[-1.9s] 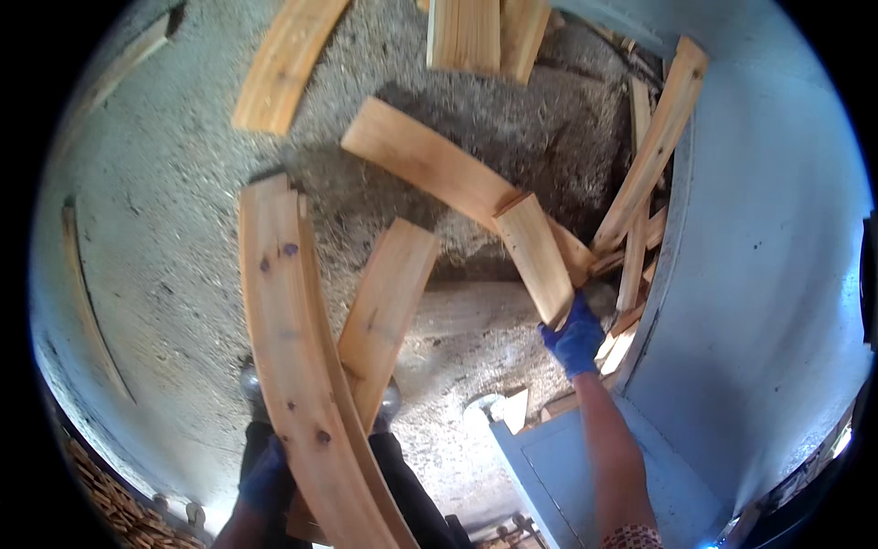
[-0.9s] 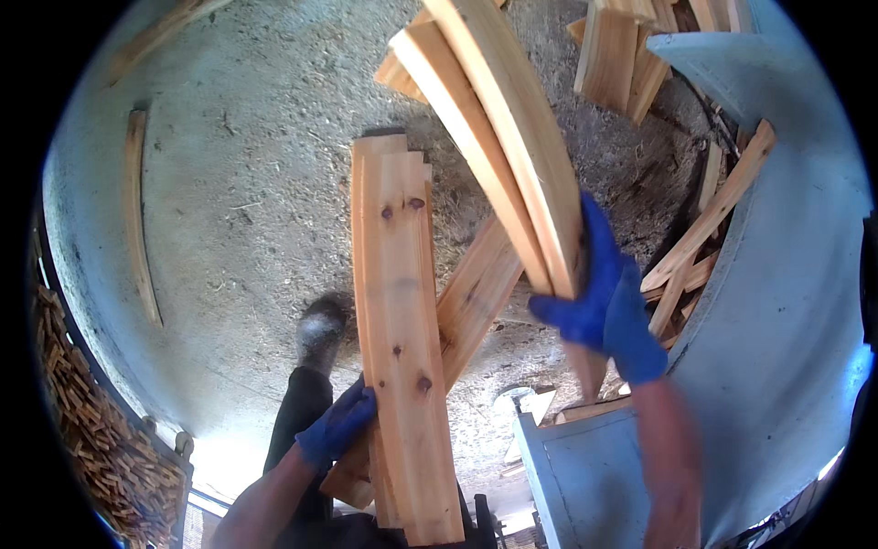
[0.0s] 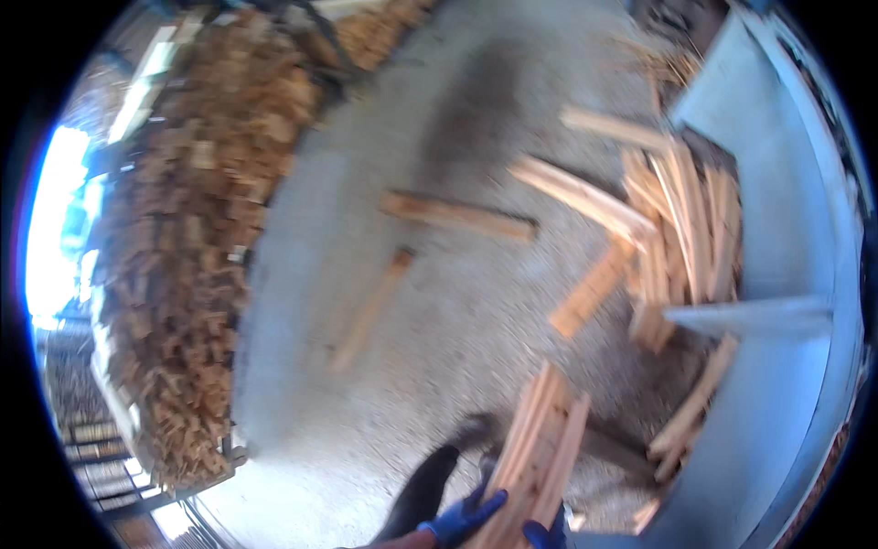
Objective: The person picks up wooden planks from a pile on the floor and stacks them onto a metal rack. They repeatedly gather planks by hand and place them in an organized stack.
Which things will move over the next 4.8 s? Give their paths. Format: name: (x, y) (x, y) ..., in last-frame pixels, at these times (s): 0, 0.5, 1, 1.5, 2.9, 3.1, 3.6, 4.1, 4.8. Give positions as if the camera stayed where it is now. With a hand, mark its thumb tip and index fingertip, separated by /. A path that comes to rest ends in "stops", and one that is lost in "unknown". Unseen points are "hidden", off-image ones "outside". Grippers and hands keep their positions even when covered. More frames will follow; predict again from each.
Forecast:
bundle of knotty wooden planks: (528, 460) (240, 443) (86, 455) (108, 469) hidden hidden hidden hidden hidden
pair of pale wooden planks: (562, 467) (278, 463) (77, 444) (105, 454) hidden hidden hidden hidden hidden
left hand: (508, 497)/(491, 481) outside/(293, 538) (126, 529)/(125, 503) (111, 484)/(115, 479) (144, 467)/(153, 470) (147, 470)/(158, 474) (141, 467)/(149, 469) (114, 421)/(113, 412) (262, 411)/(272, 406)
right hand: (529, 525)/(548, 498) outside/(416, 539) (152, 528)/(122, 484) (119, 479)/(116, 452) (155, 466)/(150, 457) (161, 471)/(155, 459) (149, 470)/(148, 460) (206, 496)/(212, 491) outside/(308, 546)

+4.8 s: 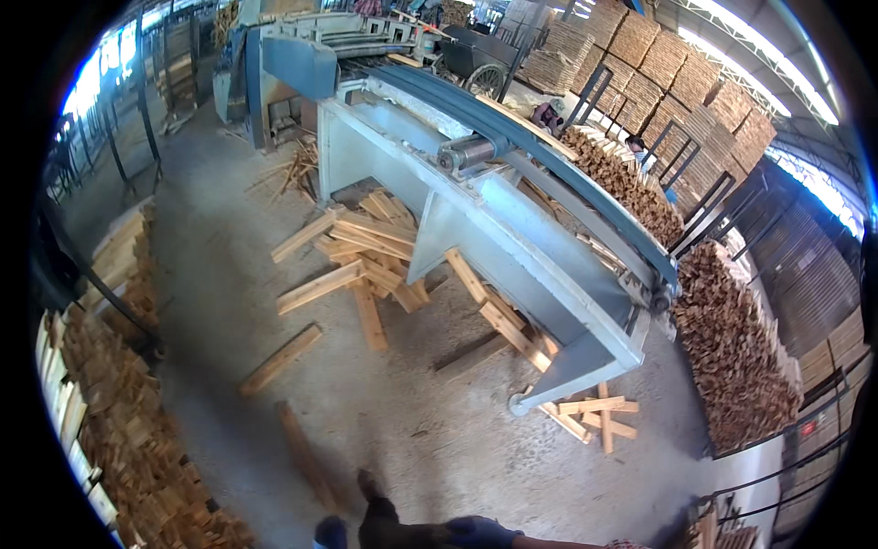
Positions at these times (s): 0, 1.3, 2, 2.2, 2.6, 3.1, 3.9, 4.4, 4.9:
wooden plank with dark knots: (466, 277) (466, 277) (466, 277) (478, 280) (428, 309) (444, 332) (399, 330) (247, 358) hidden
pale wooden plank: hidden (505, 325) (457, 339) (457, 339) (457, 339) (460, 336) (422, 327) (258, 340) outside
left hand: (333, 523)/(333, 515) (431, 386)/(433, 392) (443, 374)/(449, 379) (441, 373)/(450, 376) (440, 371)/(447, 375) (439, 369)/(448, 374) (452, 354)/(439, 363) (348, 361)/(326, 379) outside
right hand: (444, 542)/(450, 530) (508, 346)/(521, 325) (481, 312)/(490, 297) (482, 298)/(493, 285) (468, 340)/(464, 319) (472, 359)/(480, 344) (448, 358)/(454, 357) (355, 370)/(337, 365) (355, 377)/(350, 381)

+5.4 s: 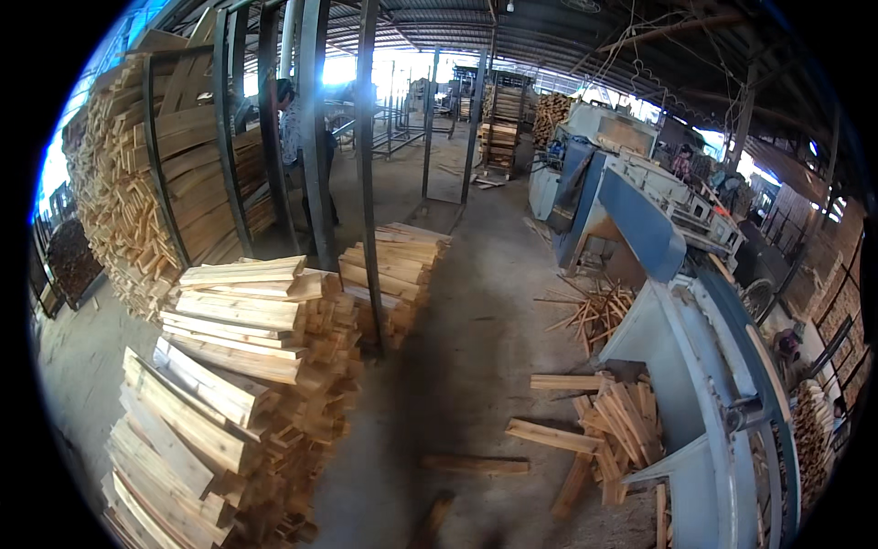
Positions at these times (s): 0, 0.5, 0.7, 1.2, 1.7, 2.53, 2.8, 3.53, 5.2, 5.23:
left hand: outside outside outside (429, 443)/(424, 449) (422, 345)/(420, 353) (457, 281)/(453, 291) (455, 281)/(453, 291) (436, 283)/(433, 293) (435, 329)/(434, 336) (440, 330)/(438, 337)
right hand: outside (527, 540)/(524, 534) (543, 495)/(539, 498) (534, 422)/(533, 427) (521, 367)/(519, 368) (518, 287)/(517, 295) (521, 291)/(520, 299) (497, 275)/(495, 282) (521, 403)/(520, 416) (527, 407)/(525, 420)

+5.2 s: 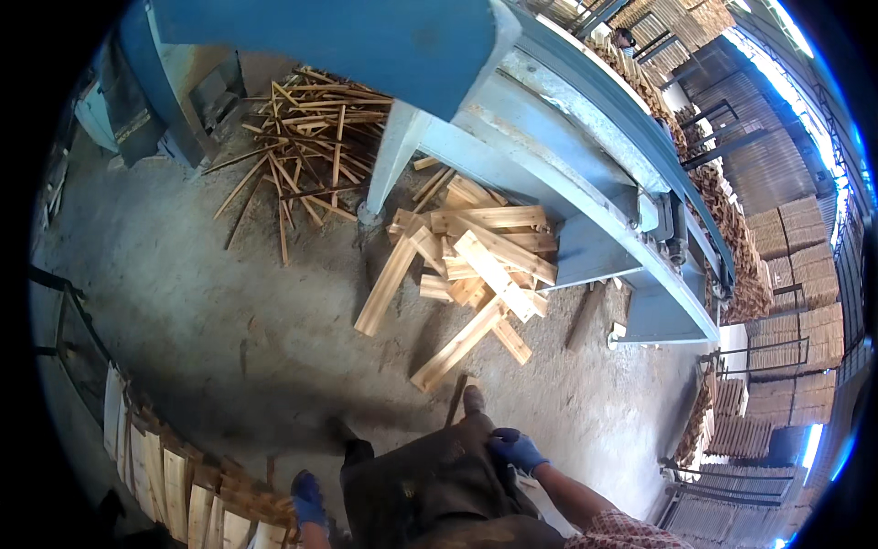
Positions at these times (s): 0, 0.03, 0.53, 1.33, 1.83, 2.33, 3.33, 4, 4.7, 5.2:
small bunch of wide wooden planks: (460, 343) (460, 343) (460, 343) (489, 343) (485, 268) (473, 272) (463, 273) (431, 309) (422, 311) (432, 312)
thick bundle of wooden planks: (494, 274) (494, 274) (494, 274) (488, 282) (504, 253) (484, 243) (485, 243) (461, 265) (463, 276) hidden
left hand: (303, 477)/(307, 472) (305, 473)/(308, 468) (458, 412)/(447, 407) (476, 370)/(468, 370) (495, 293)/(491, 295) (492, 284)/(492, 289) (483, 285)/(478, 285) (455, 317)/(457, 317) (460, 319)/(459, 320) (409, 384)/(405, 386)
right hand: (489, 442)/(493, 436) (496, 436)/(499, 430) (539, 340)/(542, 328) (511, 302)/(514, 297) (509, 224)/(508, 215) (508, 233)/(504, 229) (500, 235)/(500, 236) (517, 252)/(511, 242) (511, 227)/(509, 221) unknown

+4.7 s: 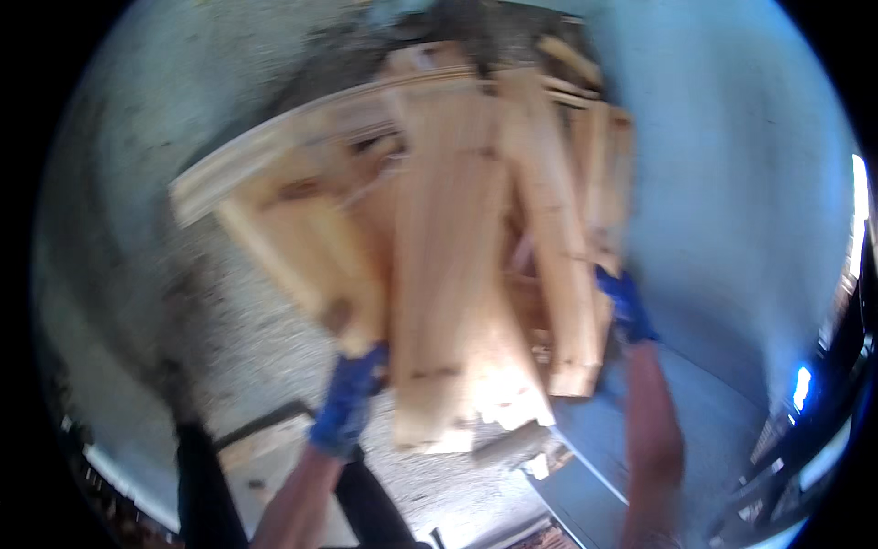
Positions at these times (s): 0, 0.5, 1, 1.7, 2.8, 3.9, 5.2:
small bunch of wide wooden planks: (309, 261) (329, 278) (348, 293) (236, 391) hidden hidden hidden
thick bundle of wooden planks: (450, 261) hidden hidden (346, 363) hidden hidden hidden
left hand: (362, 346)/(363, 337) (227, 334)/(225, 328) (347, 342)/(355, 328) (276, 471)/(284, 449) unknown

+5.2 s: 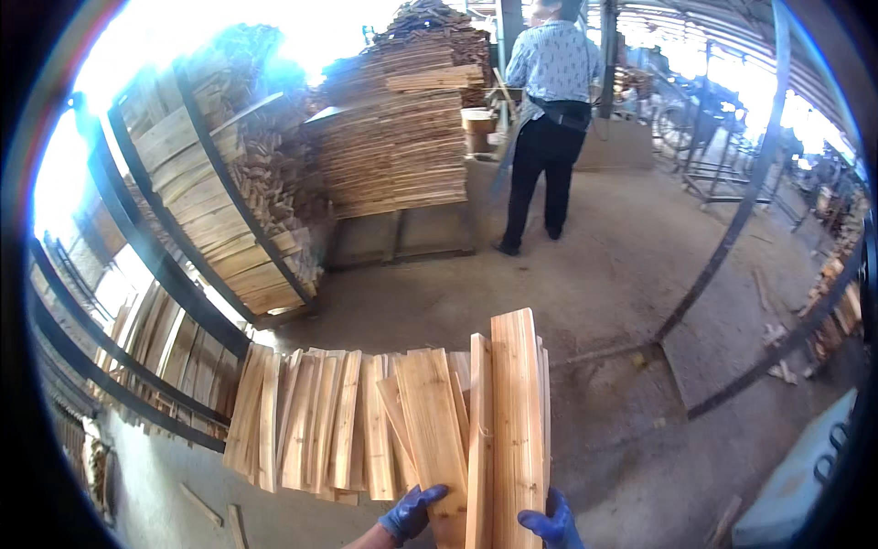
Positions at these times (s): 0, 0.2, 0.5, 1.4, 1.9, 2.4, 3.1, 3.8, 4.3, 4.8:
small bunch of wide wooden planks: (436, 446) (515, 411) (567, 393) (574, 384) (569, 384) (550, 385) (556, 365) stops
thick bundle of wooden planks: (516, 432) (567, 395) (583, 399) (576, 382) (565, 406) (568, 396) (553, 393) (559, 373) (569, 384) (569, 384)
left hand: (440, 493)/(450, 490) (496, 472)/(499, 469) (533, 432)/(526, 438) (533, 420)/(527, 420) (528, 423)/(522, 425) (512, 434)/(514, 437) (521, 416)/(504, 407) (523, 423)/(506, 404) (516, 424)/(498, 407) (538, 497)/(534, 497)
right hand: (517, 510)/(529, 487) (569, 472)/(571, 452) (578, 444)/(592, 430) (569, 422)/(575, 413) (572, 424)/(565, 428) (571, 426)/(561, 429) (569, 401)/(575, 398) (551, 447)/(566, 420) (535, 457)/(549, 435) outside

